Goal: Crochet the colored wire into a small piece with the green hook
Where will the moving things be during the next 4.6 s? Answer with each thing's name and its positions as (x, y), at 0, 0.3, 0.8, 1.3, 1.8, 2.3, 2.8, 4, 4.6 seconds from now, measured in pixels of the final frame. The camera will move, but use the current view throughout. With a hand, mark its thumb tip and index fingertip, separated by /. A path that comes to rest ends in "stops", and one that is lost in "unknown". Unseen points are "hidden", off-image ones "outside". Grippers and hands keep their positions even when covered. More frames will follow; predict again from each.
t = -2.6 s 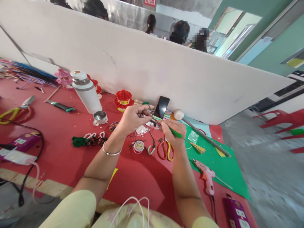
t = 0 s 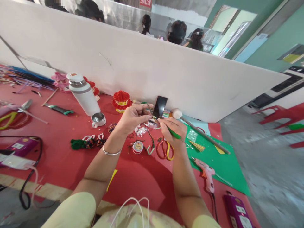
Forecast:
green crochet hook: (171, 131) (170, 131) (168, 130) (165, 130) (163, 132) (162, 131) (165, 130) (172, 125) (168, 122)
left hand: (153, 117)/(154, 107) (153, 118)/(154, 107) (154, 117)/(154, 107) (153, 114)/(152, 106) (152, 112)/(151, 106) (152, 112)/(151, 106) (152, 113)/(151, 107) (159, 114)/(156, 107) (159, 116)/(156, 111)
right hand: (161, 124)/(156, 122) (161, 124)/(155, 122) (160, 123)/(155, 119) (157, 124)/(154, 118) (155, 125)/(154, 115) (155, 124)/(153, 115) (157, 123)/(154, 116) (162, 119)/(158, 116) (159, 119)/(158, 111)

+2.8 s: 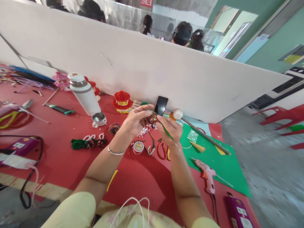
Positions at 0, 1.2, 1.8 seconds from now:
green crochet hook: (166, 130) (173, 125) (169, 122)
left hand: (153, 113)/(152, 107) (160, 114)/(157, 108) (160, 117)/(157, 111)
right hand: (158, 123)/(155, 116) (163, 119)/(159, 117) (160, 120)/(159, 112)

